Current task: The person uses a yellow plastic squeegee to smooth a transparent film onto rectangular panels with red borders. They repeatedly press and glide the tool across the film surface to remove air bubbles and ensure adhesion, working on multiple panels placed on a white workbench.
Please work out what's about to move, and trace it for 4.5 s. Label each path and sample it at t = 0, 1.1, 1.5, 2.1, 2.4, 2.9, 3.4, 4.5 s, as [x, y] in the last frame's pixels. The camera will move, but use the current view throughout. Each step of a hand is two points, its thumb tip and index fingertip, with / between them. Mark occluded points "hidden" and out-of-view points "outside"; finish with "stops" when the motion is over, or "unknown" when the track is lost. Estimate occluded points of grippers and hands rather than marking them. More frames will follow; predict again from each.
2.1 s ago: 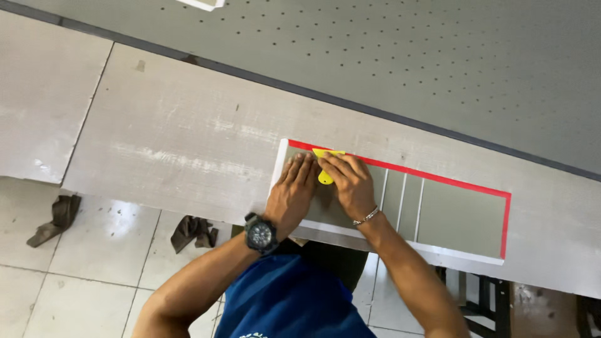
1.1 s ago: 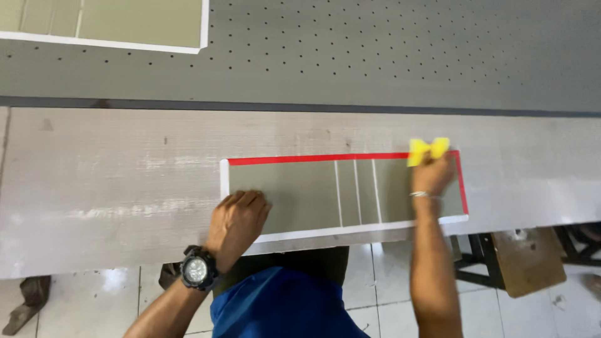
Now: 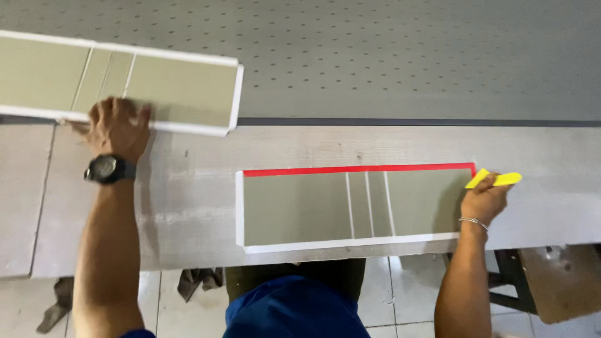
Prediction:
yellow plastic squeegee: [493, 179] [483, 230] [489, 270] [495, 240] [371, 237] [486, 227] [460, 230] [418, 206]
grey panel with red border and back: [362, 205] [363, 207] [351, 212] [332, 204] [334, 207] [320, 218] [305, 229] [305, 228]
grey panel with white flaps: [105, 82] [120, 184] stops
left hand: [148, 108]/[136, 111] [388, 201]/[370, 152] [389, 188]/[374, 166] [321, 276]/[336, 274] [354, 213]/[364, 204] [344, 227]/[348, 216] [412, 195]/[439, 176] [416, 187]/[426, 187]
right hand: [494, 178]/[499, 176] [485, 229]/[489, 227] [490, 268]/[491, 263] [496, 241]/[497, 233] [363, 241]/[367, 237] [484, 226]/[484, 224] [460, 230]/[462, 228] [415, 218]/[418, 205]

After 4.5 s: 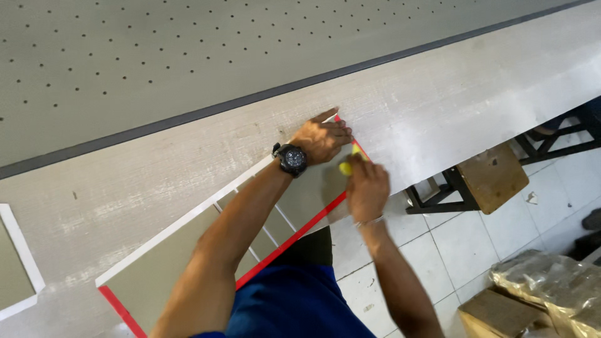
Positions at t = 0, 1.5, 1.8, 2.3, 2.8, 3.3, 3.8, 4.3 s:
yellow plastic squeegee: [350, 161] [389, 130] [372, 119] [375, 123] [360, 131] [354, 147] [382, 134] [391, 153]
grey panel with red border and back: [246, 223] [251, 209] [250, 205] [251, 205] [252, 206] [250, 208] [246, 207] [244, 209]
left hand: [343, 144]/[352, 141] [331, 183]/[317, 146] [331, 179]/[311, 146] [331, 178]/[313, 144] [330, 178]/[318, 157] [317, 197]/[309, 163] stops
right hand: [352, 174]/[350, 160] [383, 138]/[388, 132] [373, 124]/[371, 121] [371, 130]/[372, 127] [355, 137]/[357, 135] [358, 147]/[348, 143] [381, 136]/[380, 134] [390, 155]/[394, 156]

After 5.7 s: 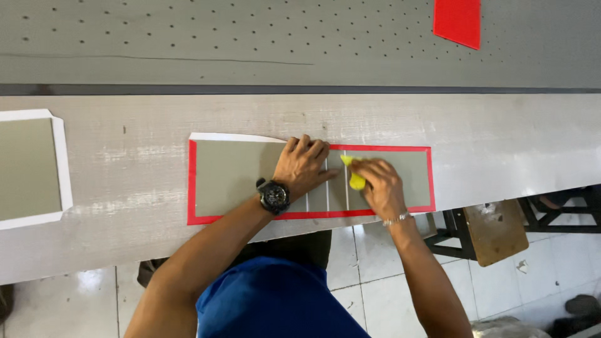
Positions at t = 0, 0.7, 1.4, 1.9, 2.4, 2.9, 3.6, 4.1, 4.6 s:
yellow plastic squeegee: [354, 174] [319, 149] [378, 134] [368, 182] [322, 156] [310, 153] [282, 160] [297, 144] [473, 170]
grey panel with red border and back: [315, 181] [312, 179] [363, 186] [366, 188] [365, 187] [368, 187] [363, 189] [366, 194] [371, 191]
left hand: [339, 175]/[327, 148] [318, 181]/[317, 157] [323, 176]/[317, 147] [315, 188]/[314, 155] [312, 192]/[313, 157] [305, 180]/[302, 168] [273, 172]/[269, 149] [271, 180]/[270, 155] [272, 180]/[272, 153]
right hand: [364, 180]/[351, 169] [320, 155]/[320, 149] [369, 137]/[369, 130] [368, 185]/[361, 182] [327, 166]/[324, 154] [316, 154]/[307, 149] [291, 159]/[280, 157] [293, 148]/[295, 145] [467, 166]/[473, 170]

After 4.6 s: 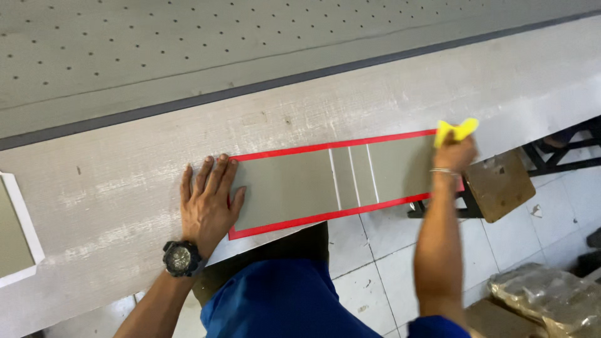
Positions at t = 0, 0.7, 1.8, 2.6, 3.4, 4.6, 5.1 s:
yellow plastic squeegee: [455, 131] [472, 133] [275, 195] [261, 154] [415, 123] [436, 131] hidden
grey panel with red border and back: [346, 178] [324, 162] [317, 156] [309, 162] [323, 151] [320, 155] hidden
grey panel with white flaps: [15, 232] [15, 232] [15, 232] [15, 232] [15, 232] outside [184, 191]
left hand: [242, 189]/[235, 161] [220, 168]/[209, 143] [202, 172]/[203, 151] [193, 153]/[190, 149] [196, 172]/[189, 153] outside [256, 204]/[229, 176]
right hand: [448, 128]/[456, 131] [464, 128]/[464, 140] [259, 202]/[263, 197] [256, 158]/[251, 156] [408, 124]/[415, 131] [430, 131]/[438, 139] unknown

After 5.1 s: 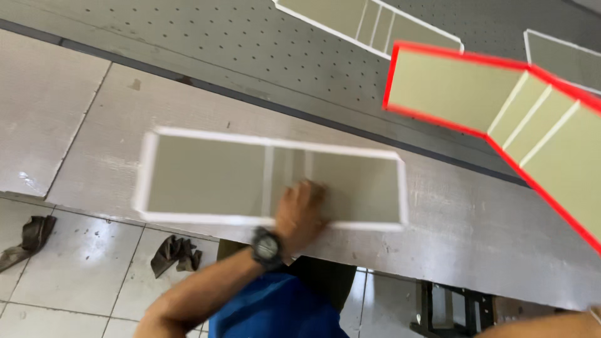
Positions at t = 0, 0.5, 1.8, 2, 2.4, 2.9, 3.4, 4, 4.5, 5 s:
yellow plastic squeegee: hidden hidden [483, 263] [460, 284] [448, 260] [418, 220] [453, 194] [448, 279] [441, 211] [433, 194]
grey panel with white flaps: [277, 180] [306, 194] [327, 195] [331, 201] [330, 201] [317, 197] [319, 198] [318, 199] [317, 204] [324, 200]
left hand: [328, 222]/[321, 189] [341, 242]/[346, 217] [366, 184]/[373, 175] [404, 193]/[424, 184] [418, 210]/[452, 210] [429, 203]/[430, 210] [432, 181]/[445, 180] [428, 201]/[428, 203] [388, 197]/[393, 178] [381, 214]/[372, 180]

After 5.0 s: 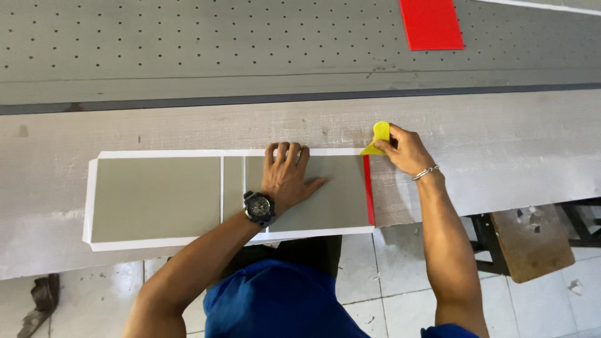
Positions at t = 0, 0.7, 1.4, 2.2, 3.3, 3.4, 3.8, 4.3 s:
yellow plastic squeegee: [377, 139] [362, 138] [373, 152] [416, 161] [383, 134] [324, 141] [359, 125] [287, 173]
grey panel with white flaps: [235, 196] [234, 199] [230, 195] [301, 182] [300, 182] stops
left hand: [325, 180]/[305, 149] [326, 180]/[310, 162] [310, 200]/[306, 166] [362, 177]/[360, 144] [309, 182]/[308, 157] [305, 177]/[306, 159] [268, 173]/[258, 141] [269, 173]/[257, 148]
right hand: [375, 143]/[380, 137] [361, 146]/[366, 143] [375, 161]/[376, 154] [413, 161]/[414, 155] [382, 142]/[383, 136] [331, 151]/[329, 143] [353, 129]/[355, 127] [299, 174]/[283, 169]

